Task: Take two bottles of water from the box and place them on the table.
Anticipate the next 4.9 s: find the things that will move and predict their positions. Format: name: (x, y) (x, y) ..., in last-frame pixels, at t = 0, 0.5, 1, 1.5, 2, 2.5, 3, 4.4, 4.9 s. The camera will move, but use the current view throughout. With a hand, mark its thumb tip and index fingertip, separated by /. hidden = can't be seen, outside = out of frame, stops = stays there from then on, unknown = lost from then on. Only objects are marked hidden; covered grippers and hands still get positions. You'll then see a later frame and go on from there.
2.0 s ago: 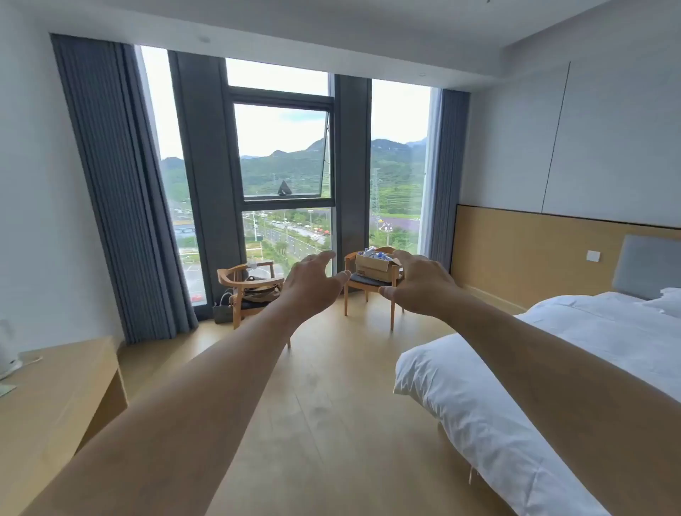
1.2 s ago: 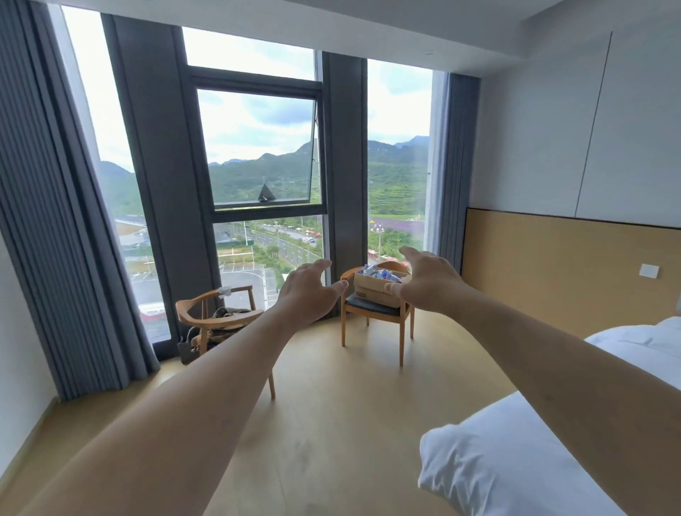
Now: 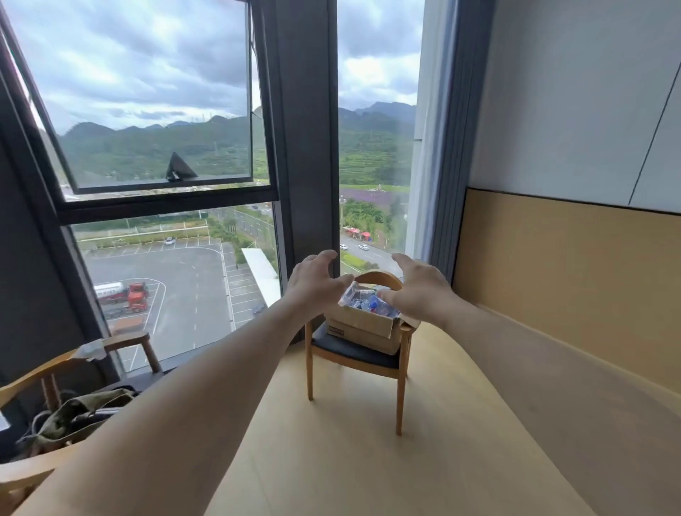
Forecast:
clear water bottle with white cap and white label: hidden (348, 292) (348, 292) (348, 292) (348, 292) (351, 296) (352, 276) (150, 270) outside
tapered water bottle with light blue cap: hidden hidden (373, 300) (373, 300) (373, 300) (377, 307) (375, 277) (183, 252) outside
left hand: (352, 274)/(335, 250) (350, 220)/(341, 208) (352, 229)/(347, 223) (357, 255)/(355, 254) (354, 290)/(347, 287) (356, 298)/(347, 288) (359, 275)/(352, 276) (162, 254)/(144, 259) outside
right hand: (377, 288)/(393, 251) (367, 225)/(376, 206) (358, 231)/(367, 221) (358, 257)/(369, 254) (374, 299)/(377, 295) (381, 309)/(379, 307) (372, 280)/(375, 276) (178, 255)/(179, 244) outside

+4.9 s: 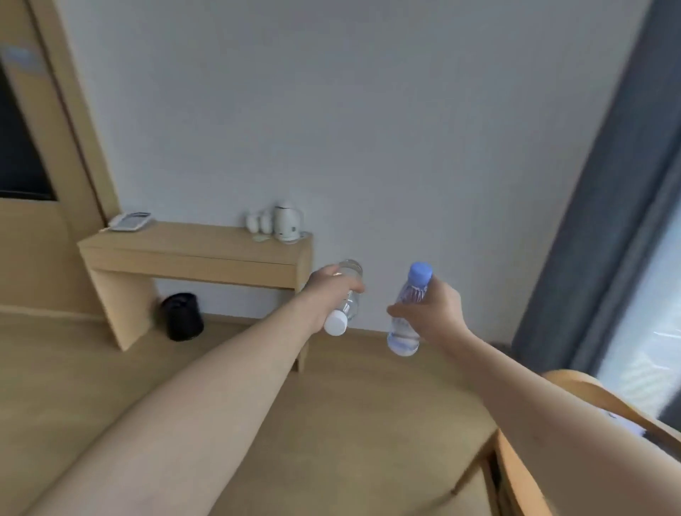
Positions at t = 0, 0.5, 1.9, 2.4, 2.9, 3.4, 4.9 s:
clear water bottle with white cap and white label: (345, 298) (216, 243) (190, 202) (201, 204) (208, 208) (215, 208) (213, 204)
tapered water bottle with light blue cap: (410, 310) (265, 240) (216, 199) (224, 206) stops
left hand: (365, 287)/(354, 267) (230, 229)/(218, 220) (197, 196)/(194, 199) (207, 202)/(205, 203) (212, 204)/(212, 207) (214, 201)/(213, 209) (216, 206)/(213, 200)
right hand: (390, 308)/(411, 298) (251, 242)/(263, 233) (208, 199)/(216, 195) (218, 204)/(225, 203) stops

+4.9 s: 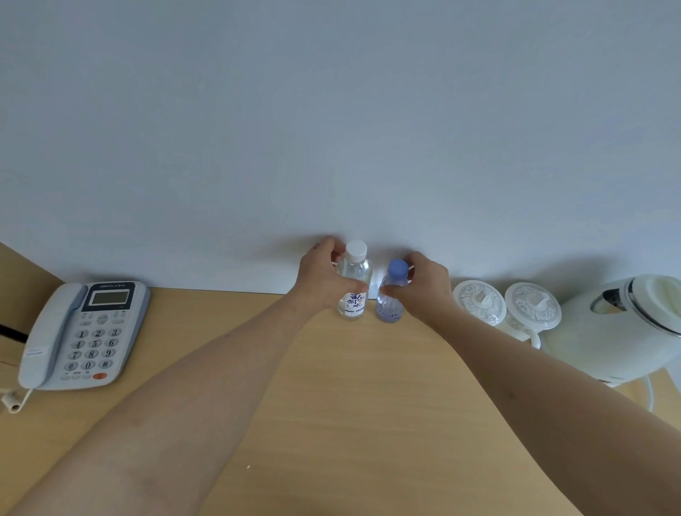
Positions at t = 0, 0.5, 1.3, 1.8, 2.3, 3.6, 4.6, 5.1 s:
left hand: (365, 290)/(344, 259) (366, 292)/(345, 260) (384, 275)/(367, 229) outside unknown
right hand: (382, 288)/(400, 270) (384, 290)/(393, 271) (401, 307)/(429, 276) outside unknown

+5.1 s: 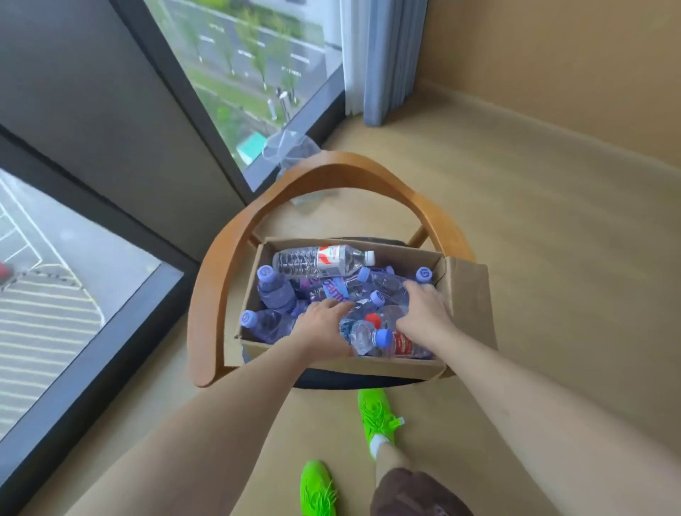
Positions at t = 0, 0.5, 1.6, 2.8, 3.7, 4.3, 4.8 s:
ribbed water bottle with dark blue cap: (356, 334) (355, 339) (100, 366) hidden hidden hidden hidden
tapered water bottle with light blue cap: (422, 279) hidden (230, 295) hidden hidden hidden hidden
left hand: (354, 351)/(352, 302) (354, 360)/(361, 323) (102, 356)/(63, 324) unknown
right hand: (402, 321)/(404, 286) (399, 301)/(396, 278) (195, 350)/(205, 285) unknown

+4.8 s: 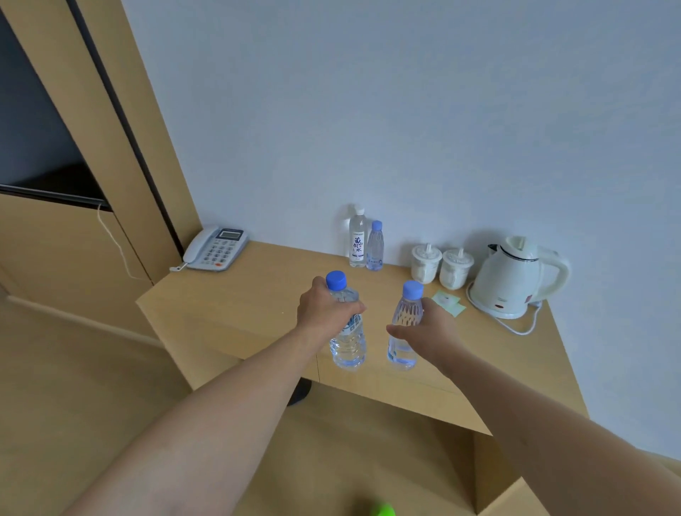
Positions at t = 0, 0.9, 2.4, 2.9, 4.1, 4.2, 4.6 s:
ribbed water bottle with dark blue cap: (344, 322) (341, 251) (343, 244) (343, 242) (331, 238) stops
tapered water bottle with light blue cap: (406, 326) (373, 232) (374, 217) (358, 202) stops
left hand: (364, 303)/(336, 289) (352, 244)/(336, 236) (351, 245)/(341, 231) (352, 244)/(343, 230) (343, 229)/(330, 224) (339, 218)/(328, 224) (338, 216)/(328, 219)
right hand: (388, 327)/(407, 310) (376, 266)/(384, 257) (390, 243)/(399, 237) (378, 221)/(387, 214) (374, 218)/(384, 217) (373, 220)/(383, 220) (371, 220)/(378, 220)

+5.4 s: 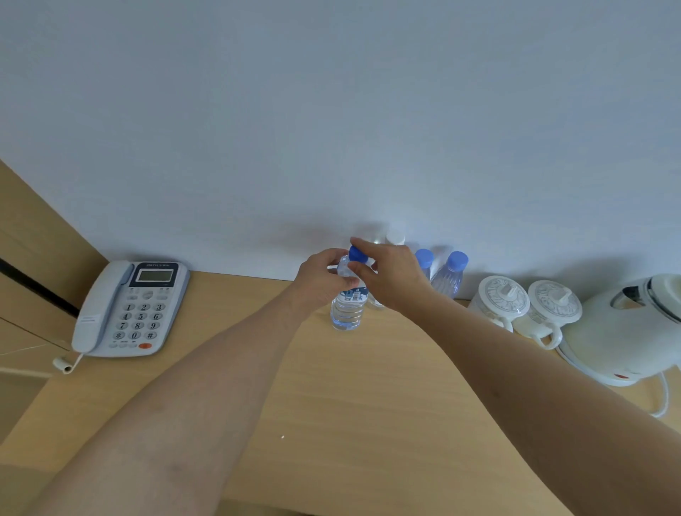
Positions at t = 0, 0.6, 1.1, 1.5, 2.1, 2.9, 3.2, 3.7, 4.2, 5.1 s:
ribbed water bottle with dark blue cap: (350, 291) (337, 291) (342, 290) (350, 274) stops
left hand: (358, 281)/(353, 256) (326, 284)/(335, 257) (343, 289)/(336, 265) (351, 273)/(345, 250) (360, 273)/(337, 246) (344, 265)/(341, 245) (359, 272)/(348, 241) (359, 271)/(343, 241) (346, 242)/(333, 214) outside
right hand: (351, 259)/(352, 237) (323, 261)/(326, 243) (325, 254)/(338, 244) (349, 236)/(356, 235) (350, 230)/(352, 223) (355, 229)/(374, 233) (357, 232)/(372, 237) (352, 227)/(370, 232) (386, 228)/(402, 212) outside

